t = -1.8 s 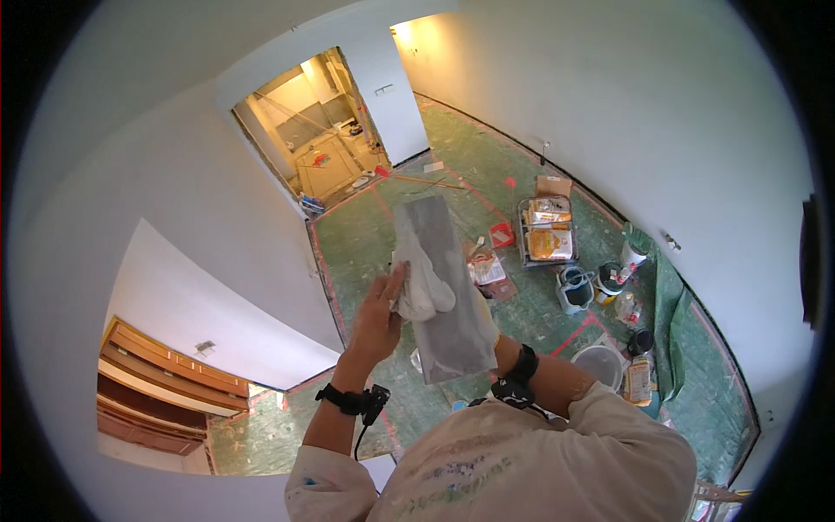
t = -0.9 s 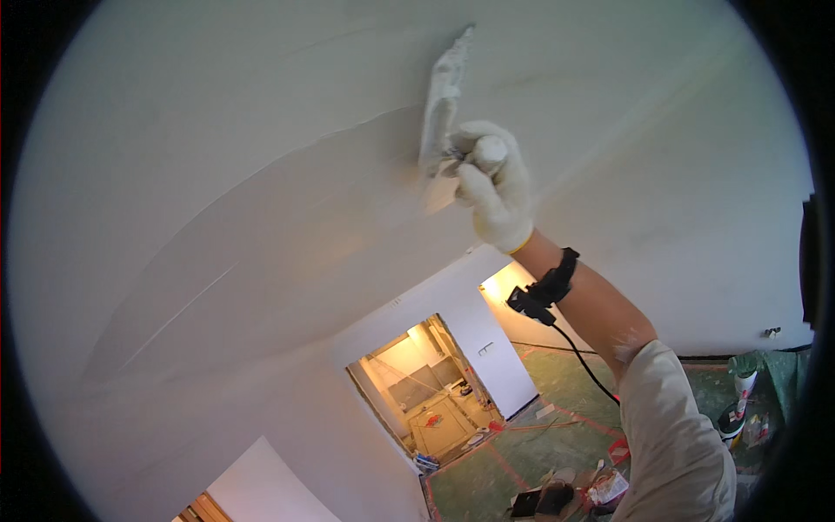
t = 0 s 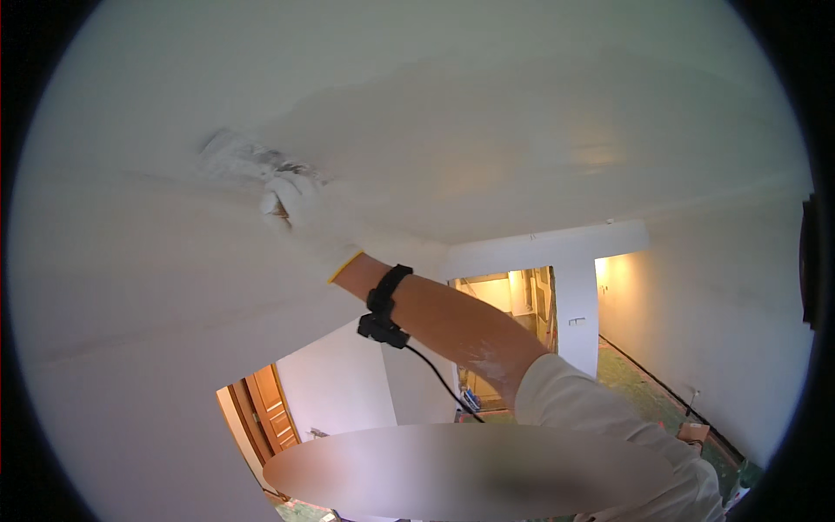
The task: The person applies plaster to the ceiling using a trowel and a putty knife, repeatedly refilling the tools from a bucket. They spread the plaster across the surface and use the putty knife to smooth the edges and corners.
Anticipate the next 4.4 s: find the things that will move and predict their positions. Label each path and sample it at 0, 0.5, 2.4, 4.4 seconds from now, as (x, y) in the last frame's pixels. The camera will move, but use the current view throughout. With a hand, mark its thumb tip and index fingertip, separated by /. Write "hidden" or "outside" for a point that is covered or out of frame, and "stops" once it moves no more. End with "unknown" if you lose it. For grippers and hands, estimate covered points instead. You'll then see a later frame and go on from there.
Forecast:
rectangular steel plastering trowel: (258, 163) (561, 392) (706, 144) (690, 345)
left hand: outside outside outside (527, 484)/(523, 470)
right hand: (277, 202)/(277, 181) (526, 447)/(524, 444) (689, 191)/(686, 176) (701, 351)/(688, 348)

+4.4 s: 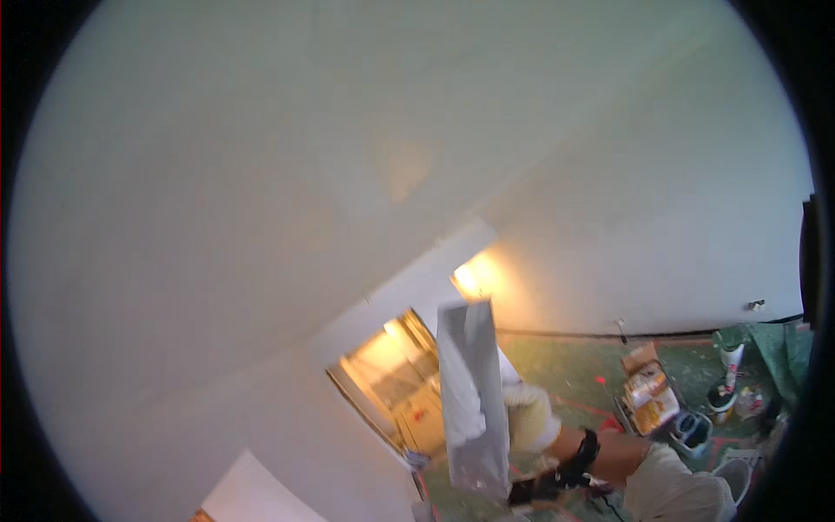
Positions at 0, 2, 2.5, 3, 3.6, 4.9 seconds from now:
rectangular steel plastering trowel: (474, 395) outside outside hidden hidden outside
right hand: (494, 394)/(473, 399) outside outside unknown

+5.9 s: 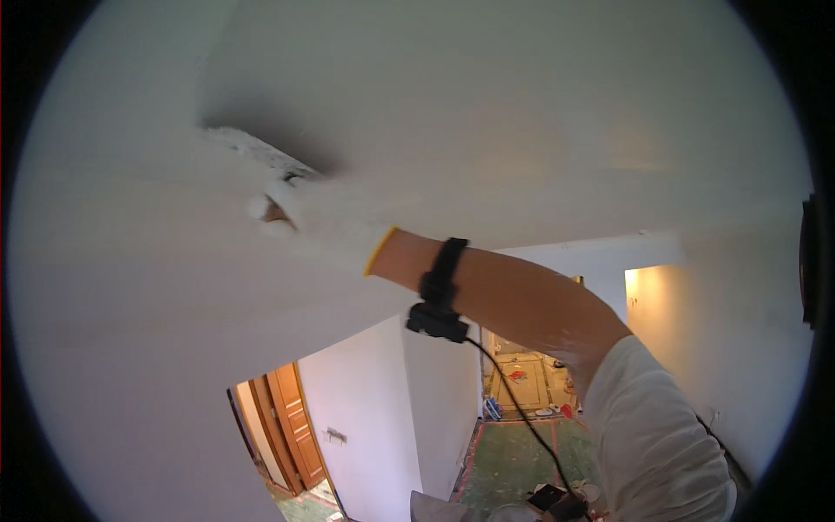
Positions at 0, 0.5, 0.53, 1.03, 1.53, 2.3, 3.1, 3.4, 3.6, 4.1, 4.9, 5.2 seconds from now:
rectangular steel plastering trowel: (267, 159) (648, 114) (669, 114) hidden (735, 365) (658, 498) outside (579, 490) (570, 473) (555, 493) hidden hidden
wide putty knife with wooden handle: (437, 510) (465, 507) (469, 505) (532, 518) (594, 521) (597, 511) outside (323, 521) (272, 518) outside outside outside
left hand: outside outside outside/(460, 520) (517, 484)/(522, 472) outside outside outside outside outside outside outside outside
right hand: (280, 224)/(284, 208) (596, 210)/(588, 177) (617, 210)/(609, 176) (789, 197)/(780, 169) (765, 357)/(746, 366) outside outside (580, 485)/(560, 485) (575, 457)/(556, 455) (583, 482)/(569, 488) unknown

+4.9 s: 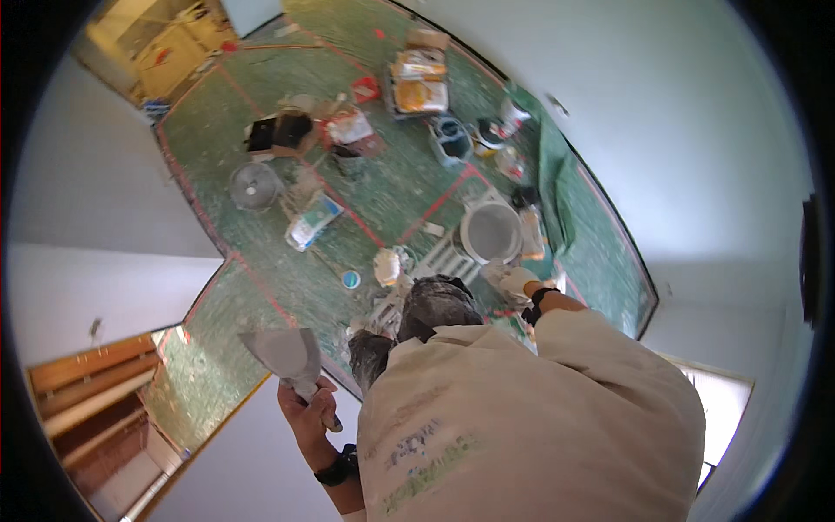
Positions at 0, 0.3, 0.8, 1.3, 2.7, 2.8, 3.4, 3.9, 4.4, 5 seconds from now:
rectangular steel plastering trowel: (502, 278) (538, 289) (503, 255) (480, 268) (496, 191) (505, 171) (394, 188) (269, 171) hidden hidden
wide putty knife with wooden handle: (290, 361) (307, 313) (355, 274) (373, 267) (447, 206) (437, 169) (349, 193) hidden hidden hidden
left hand: (323, 389)/(308, 371) (329, 342)/(327, 329) (377, 289)/(364, 280) (394, 281)/(383, 274) (415, 248)/(429, 221) (415, 235)/(429, 192) (347, 244)/(331, 179) (108, 230)/(76, 202) (127, 207)/(105, 186) (190, 281)/(170, 272)
right hand: (494, 281)/(497, 275) (529, 299)/(533, 298) (503, 253)/(504, 250) (480, 260)/(480, 262) (530, 187)/(524, 182) (517, 173)/(514, 171) (390, 173)/(350, 178) (257, 1)/(183, 19) unknown

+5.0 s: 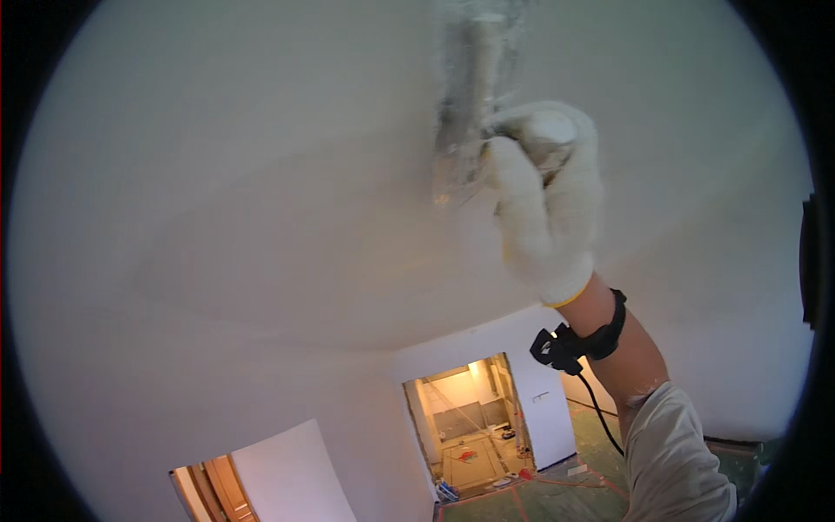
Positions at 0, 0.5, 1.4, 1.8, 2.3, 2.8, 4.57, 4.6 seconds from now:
rectangular steel plastering trowel: (472, 91) (106, 254) outside (376, 507) (195, 281) (285, 179) (585, 320) (581, 301)
wide putty knife with wooden handle: hidden hidden outside outside hidden hidden (562, 518) (568, 521)
right hand: (496, 150)/(512, 120) (124, 293)/(125, 281) (399, 514)/(390, 515) (404, 515)/(403, 517) (188, 328)/(190, 317) (255, 279)/(262, 251) (626, 375)/(612, 371) (622, 359)/(610, 354)

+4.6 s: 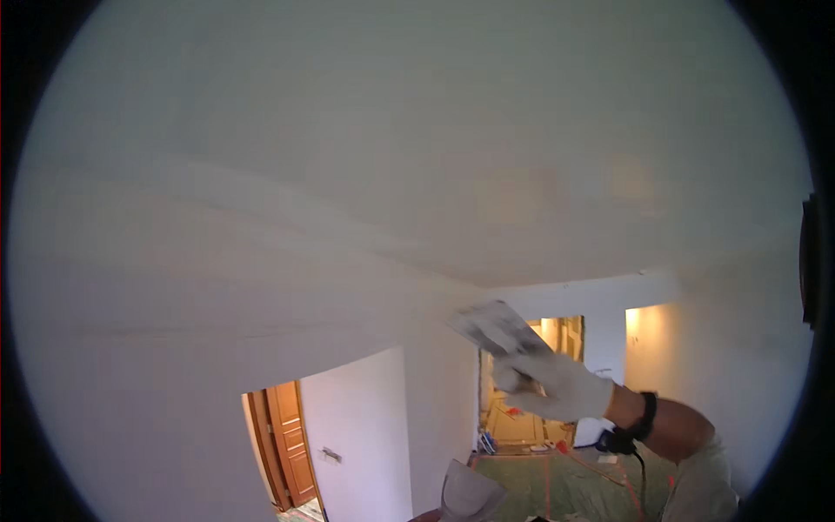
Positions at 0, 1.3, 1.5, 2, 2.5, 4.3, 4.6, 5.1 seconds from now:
rectangular steel plastering trowel: (506, 339) hidden hidden (535, 426) outside (641, 233) (705, 243) (519, 337)
wide putty knife with wooden handle: (467, 493) hidden hidden (459, 516) outside hidden hidden outside
left hand: outside/(458, 513) (542, 486)/(550, 506) (540, 490)/(554, 498) outside outside outside outside outside

